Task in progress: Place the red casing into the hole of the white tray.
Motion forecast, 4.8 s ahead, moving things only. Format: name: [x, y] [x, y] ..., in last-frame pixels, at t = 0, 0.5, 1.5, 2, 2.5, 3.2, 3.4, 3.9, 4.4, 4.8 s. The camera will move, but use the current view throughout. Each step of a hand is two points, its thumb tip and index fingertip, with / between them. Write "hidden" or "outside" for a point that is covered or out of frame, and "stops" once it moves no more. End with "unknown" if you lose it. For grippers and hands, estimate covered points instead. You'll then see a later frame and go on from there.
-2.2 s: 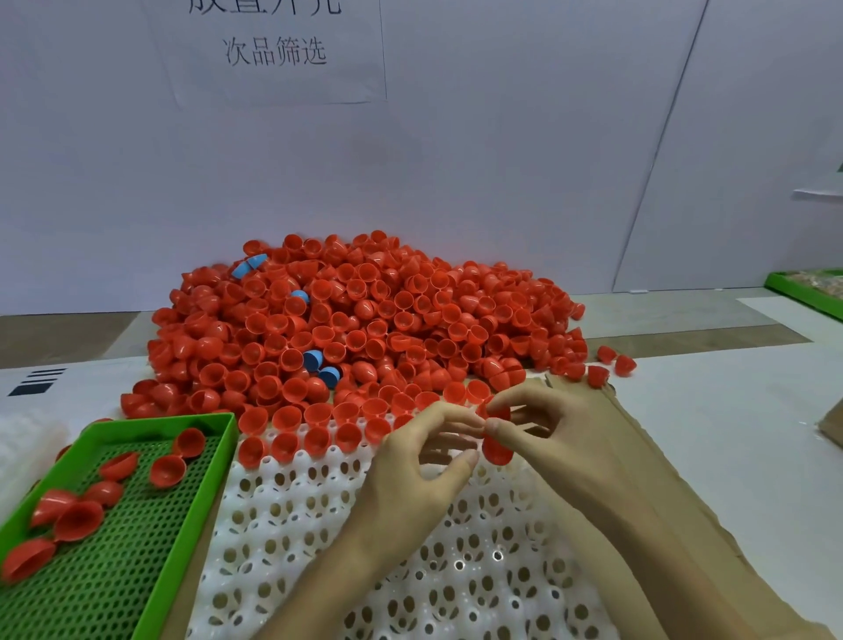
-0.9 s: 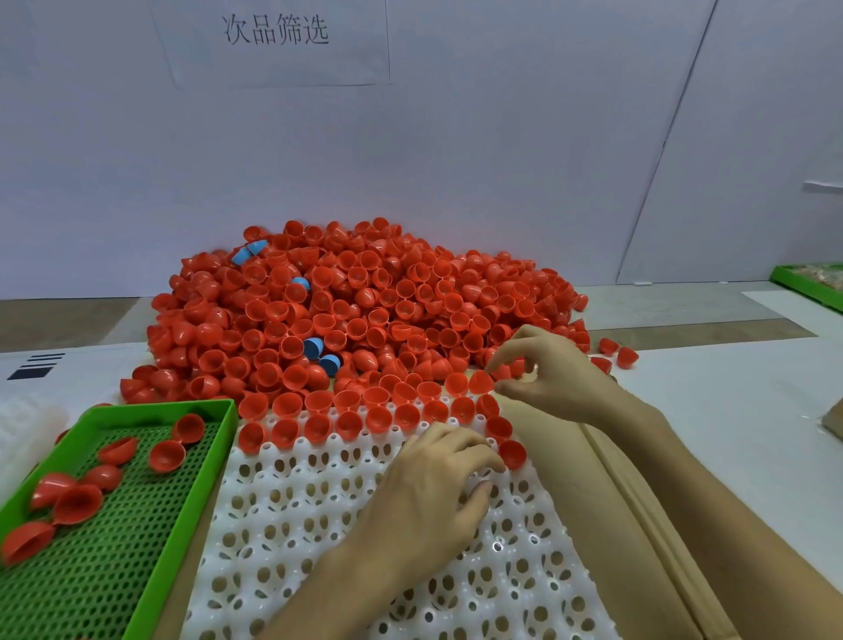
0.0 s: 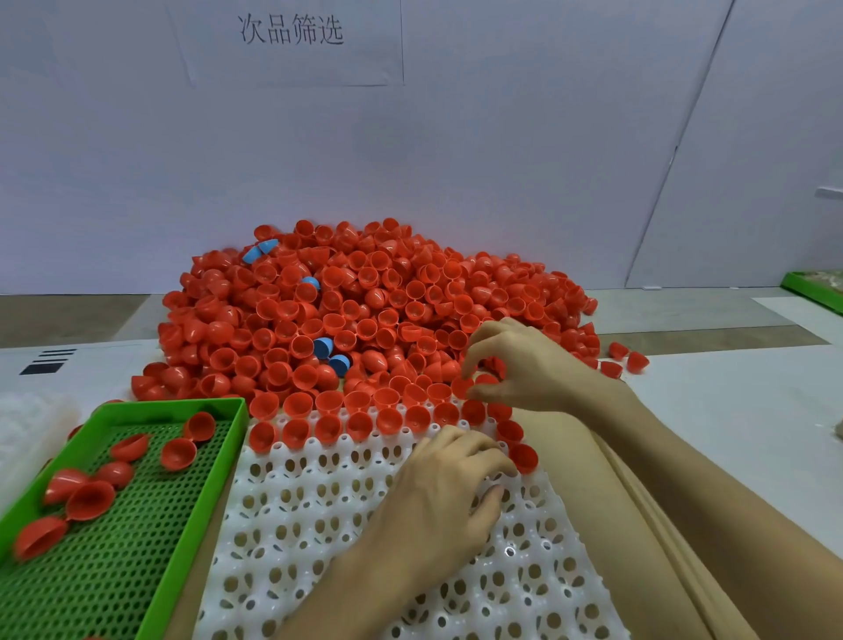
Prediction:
red hinged casing: hidden hidden hidden hidden [447, 272] [503, 295] [524, 331] [520, 366] [526, 402] [558, 510]
left hand: [509, 481]/[526, 465] [510, 480]/[526, 465] [471, 340]/[479, 318] [461, 315]/[458, 298] [470, 268]/[460, 269] [486, 284]/[495, 282] [509, 346]/[501, 317] [491, 382]/[506, 344] [504, 369]/[523, 365] [540, 445]/[547, 435]
right hand: [465, 390]/[460, 379] [466, 401]/[457, 393] [486, 330]/[481, 343] [482, 331]/[481, 344] [502, 330]/[491, 331] [514, 316]/[508, 307] [555, 329]/[523, 315] [551, 364]/[533, 348] [530, 447]/[525, 405] [549, 532]/[551, 525]

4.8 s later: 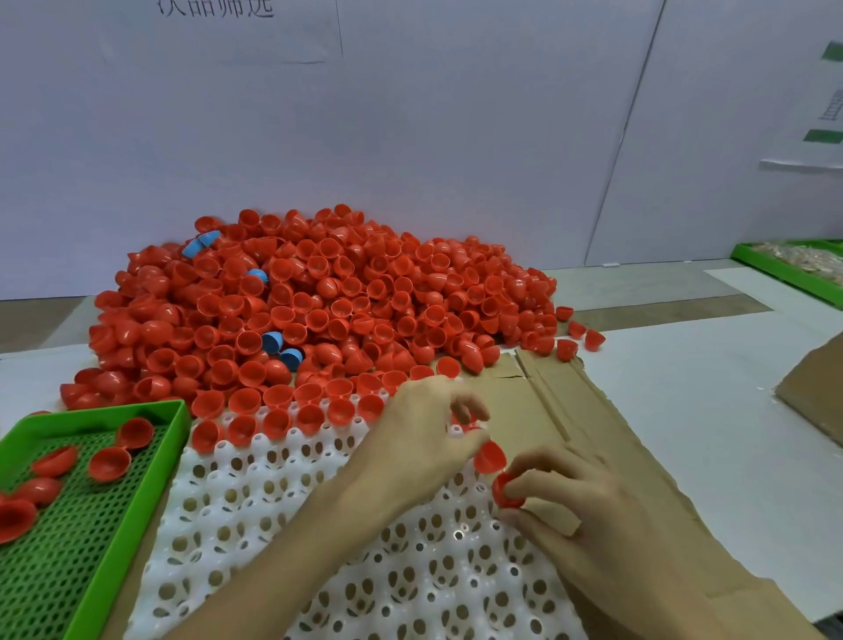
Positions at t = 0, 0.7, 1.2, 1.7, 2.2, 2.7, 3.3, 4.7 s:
red hinged casing: hidden hidden hidden hidden [402, 297] [478, 309] [486, 393] [538, 504]
left hand: [488, 426]/[495, 416] [494, 437]/[489, 441] [502, 448]/[501, 437] [403, 313]/[400, 295] [408, 291]/[400, 284] [453, 296]/[476, 279] [454, 381]/[488, 344] [456, 457]/[482, 446]
right hand: [496, 512]/[499, 505] [501, 519]/[497, 510] [500, 502]/[486, 508] [492, 514]/[497, 508] [543, 462]/[540, 474] [560, 396]/[552, 375] [500, 433]/[502, 421] [540, 517]/[530, 512]

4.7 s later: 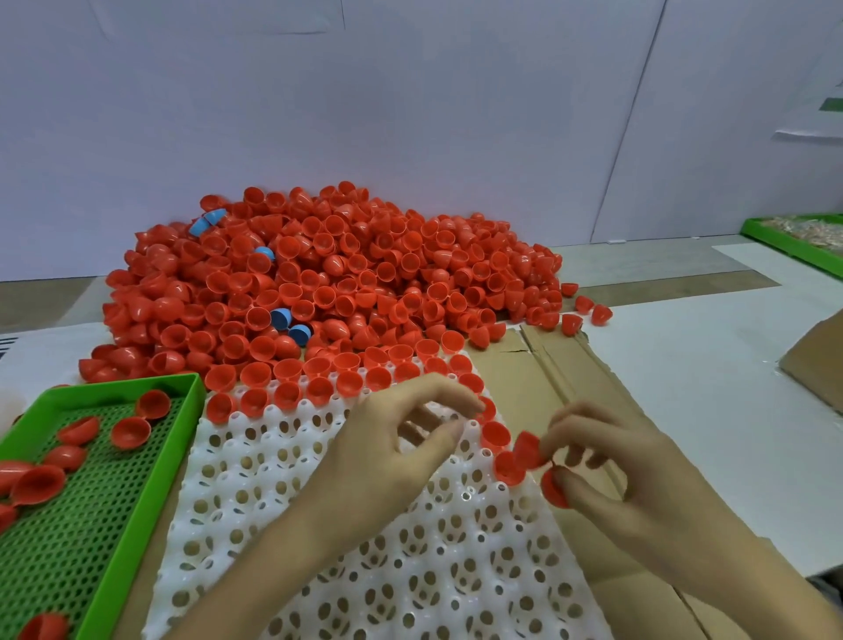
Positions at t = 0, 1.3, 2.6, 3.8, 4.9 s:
red hinged casing: [543, 468] [535, 526] stops
red hinged casing: hidden hidden [413, 277] [584, 545] [580, 623]
left hand: [464, 422]/[489, 410] [408, 349]/[424, 345] [398, 277]/[404, 264] [568, 527]/[556, 527] [486, 498]/[493, 520]
right hand: [544, 478]/[535, 472] [547, 467]/[530, 479] [503, 375]/[495, 365] [576, 551]/[576, 546] [558, 610]/[526, 568]

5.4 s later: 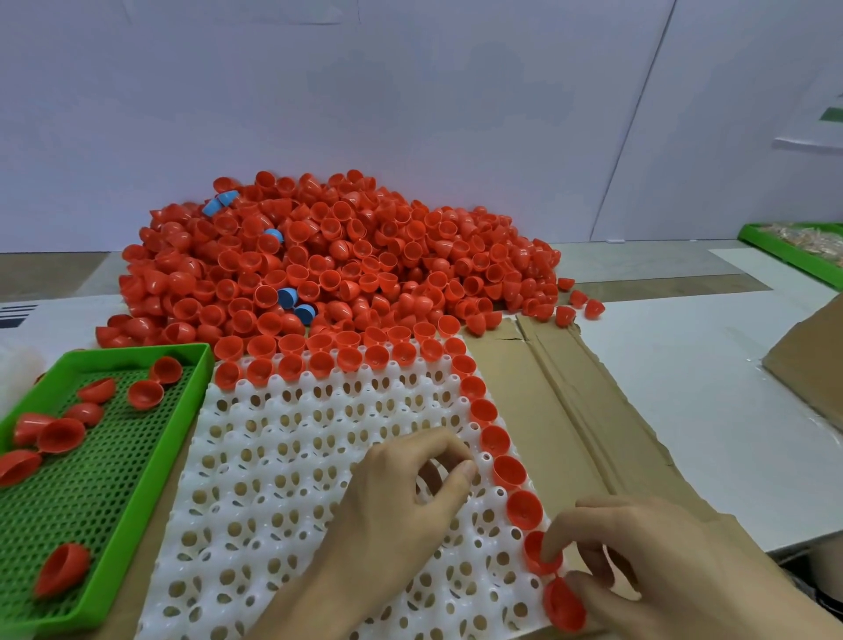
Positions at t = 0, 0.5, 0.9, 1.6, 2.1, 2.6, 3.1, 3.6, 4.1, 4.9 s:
red hinged casing: [553, 578] [542, 550] [542, 550] [542, 550] [542, 550] [542, 550] [542, 550] [542, 550] [542, 550] hidden
red hinged casing: hidden hidden [423, 295] [406, 259] [409, 320] [425, 330] [442, 380] stops
left hand: [475, 465]/[480, 485] [471, 419]/[477, 437] [423, 291]/[423, 278] [417, 258]/[402, 244] [424, 345]/[400, 316] [414, 361]/[407, 348] [414, 405]/[421, 390] [410, 406]/[419, 397] [407, 402]/[420, 392] [444, 280]/[444, 258]
right hand: [542, 550]/[518, 542] [514, 352]/[495, 357] [493, 335]/[476, 332] [505, 330]/[488, 326] [435, 306]/[428, 304] [436, 326]/[428, 320] [437, 379]/[428, 374] [437, 377]/[424, 372] [473, 296]/[458, 298] [441, 298]/[445, 283]

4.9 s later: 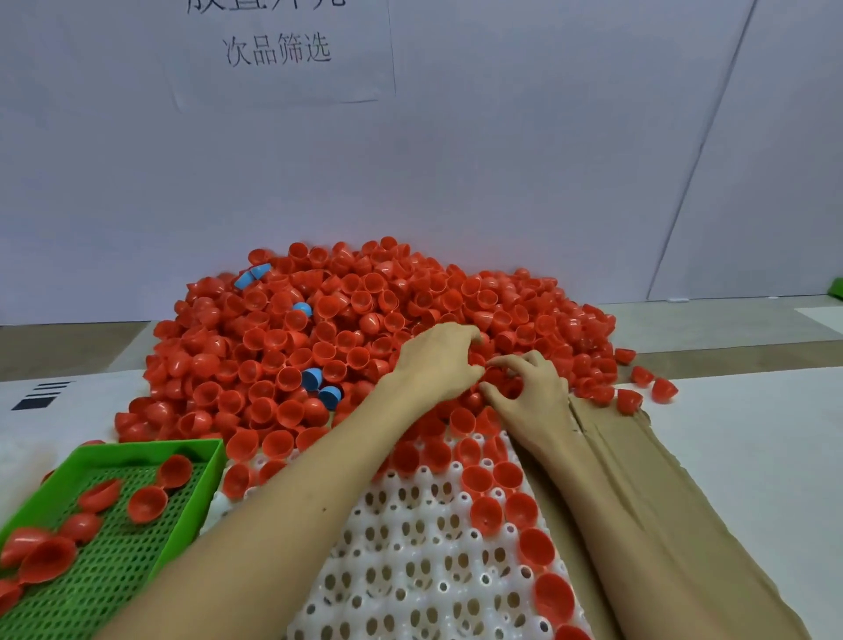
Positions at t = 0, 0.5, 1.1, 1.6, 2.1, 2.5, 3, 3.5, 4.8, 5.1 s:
red plastic casing: [476, 355] [480, 347] [433, 334] [335, 402] [209, 485] [72, 510] [91, 489] stops
red hinged casing: hidden hidden [517, 338] [373, 346] [503, 355] [495, 352] [417, 358] [405, 379] [488, 457] [509, 561]
left hand: [483, 363]/[482, 336] [477, 355]/[484, 339] [421, 329]/[459, 325] [323, 425]/[357, 389] [170, 513]/[210, 493] [155, 499]/[136, 434] [403, 374]/[395, 318] [404, 412]/[402, 371] [462, 516]/[472, 515] [459, 530]/[473, 531]
right hand: [480, 381]/[484, 362] [495, 358]/[495, 340] [536, 347]/[523, 335] [378, 369]/[380, 343] [516, 346]/[515, 339] [493, 358]/[498, 347] [440, 358]/[439, 333] [431, 363]/[422, 334] [488, 455]/[475, 447] [505, 568]/[493, 560]

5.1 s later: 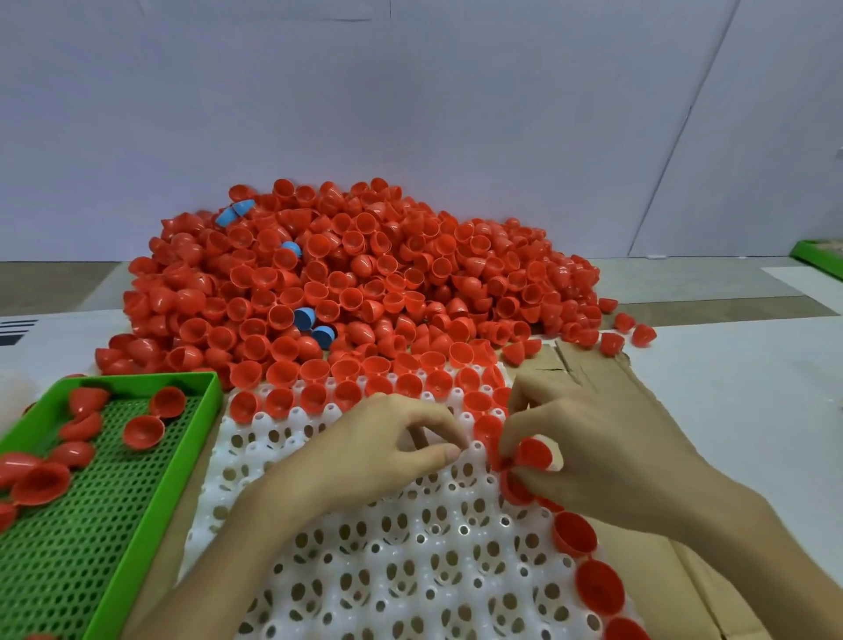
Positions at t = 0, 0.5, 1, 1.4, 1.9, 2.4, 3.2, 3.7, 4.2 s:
red hinged casing: [522, 351] [522, 351] [522, 351] [517, 345] [453, 327] [444, 363] [443, 365] [490, 464] [541, 572]
left hand: [462, 447]/[475, 448] [461, 448]/[477, 448] [460, 448]/[476, 447] [455, 436]/[474, 444] [426, 342]/[418, 294] [428, 370]/[437, 329] [446, 390]/[454, 352] [459, 456]/[469, 425] [461, 459]/[472, 430]
right hand: [505, 478]/[495, 470] [496, 484]/[484, 471] [522, 344]/[516, 350] [504, 339]/[508, 341] [482, 321]/[471, 334] [454, 329]/[438, 346] [456, 365]/[445, 361] unknown

